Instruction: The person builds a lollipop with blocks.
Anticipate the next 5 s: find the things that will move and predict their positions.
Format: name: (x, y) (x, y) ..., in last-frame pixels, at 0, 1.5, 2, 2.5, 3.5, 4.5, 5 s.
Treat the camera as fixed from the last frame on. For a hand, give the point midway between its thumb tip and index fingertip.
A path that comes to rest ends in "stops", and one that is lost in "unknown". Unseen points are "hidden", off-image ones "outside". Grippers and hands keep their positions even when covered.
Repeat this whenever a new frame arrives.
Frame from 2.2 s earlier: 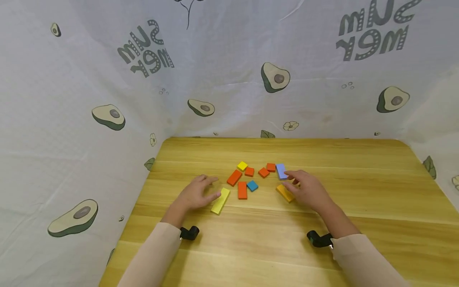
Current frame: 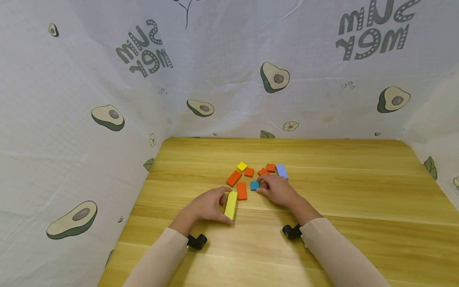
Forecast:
long pale yellow block: (231, 206) (260, 207) (259, 206) (260, 206) (260, 206) (260, 215) (260, 218)
blue square block: (255, 186) (261, 186) (260, 187) (260, 187) (260, 188) (261, 196) (260, 198)
left hand: (241, 208) (269, 207) (269, 206) (269, 206) (270, 202) (271, 211) (270, 214)
right hand: (266, 187) (271, 187) (269, 189) (269, 189) (287, 172) (295, 179) (299, 178)

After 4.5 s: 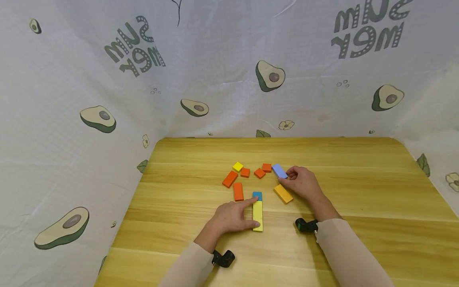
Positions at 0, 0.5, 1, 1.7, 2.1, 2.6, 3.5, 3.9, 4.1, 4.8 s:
lavender rectangular block: (280, 171) (281, 172) (263, 181) (256, 191) stops
red-orange square block: (260, 173) (260, 173) (260, 173) (260, 173) (260, 173) (260, 173) (259, 173) (259, 175) (255, 179) (252, 182)
right hand: (292, 179) (296, 177) (278, 184) (271, 195) (272, 194) (271, 194) (269, 172) (269, 176) (265, 180) (263, 182)

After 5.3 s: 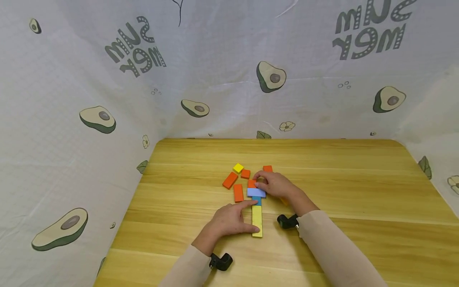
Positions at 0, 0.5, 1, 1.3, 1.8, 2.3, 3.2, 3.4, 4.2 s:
red-orange square block: (268, 169) (268, 169) (268, 169) (268, 169) (267, 169) (267, 169) (263, 176) (261, 181) (261, 183)
right hand: (263, 184) (263, 184) (263, 183) (264, 183) (274, 173) (279, 172) (275, 177) (273, 182) (272, 184)

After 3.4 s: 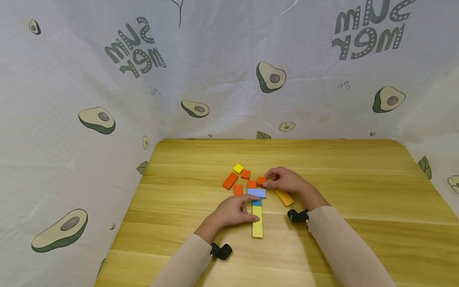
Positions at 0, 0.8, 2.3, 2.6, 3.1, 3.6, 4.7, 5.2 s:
amber rectangular block: (284, 197) (284, 197) (285, 195) (285, 196) (284, 196) (273, 180) (269, 181) (269, 181)
right hand: (273, 182) (272, 184) (294, 193) (295, 198) (294, 199) (283, 182) (279, 180) (280, 179)

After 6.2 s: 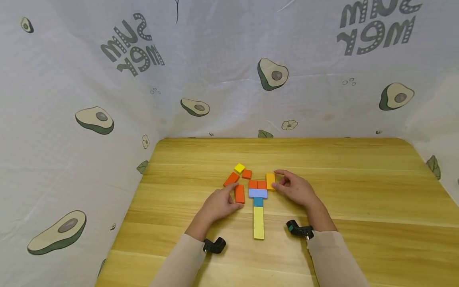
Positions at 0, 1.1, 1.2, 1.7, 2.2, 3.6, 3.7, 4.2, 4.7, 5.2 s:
red-orange rectangular block: (240, 194) (243, 186) (244, 184) stops
yellow square block: (240, 168) (240, 168) (240, 168) (240, 168) (240, 168) (239, 167) (238, 167) (232, 165) stops
left hand: (249, 195) (252, 183) (252, 182) (254, 179) (253, 179) (248, 167) (246, 168) (239, 167) (239, 166) (236, 165)

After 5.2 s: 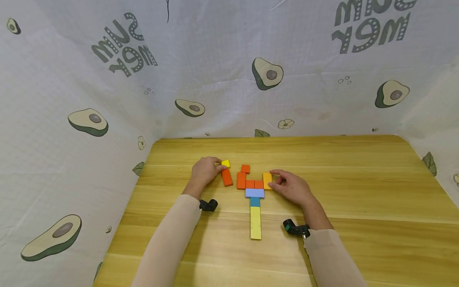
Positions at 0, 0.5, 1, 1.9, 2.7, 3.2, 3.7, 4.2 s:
yellow square block: (225, 163) (228, 162) (242, 165) (258, 176) stops
left hand: (232, 165) (234, 163) (248, 166) (265, 176) (257, 168) (249, 164) stops

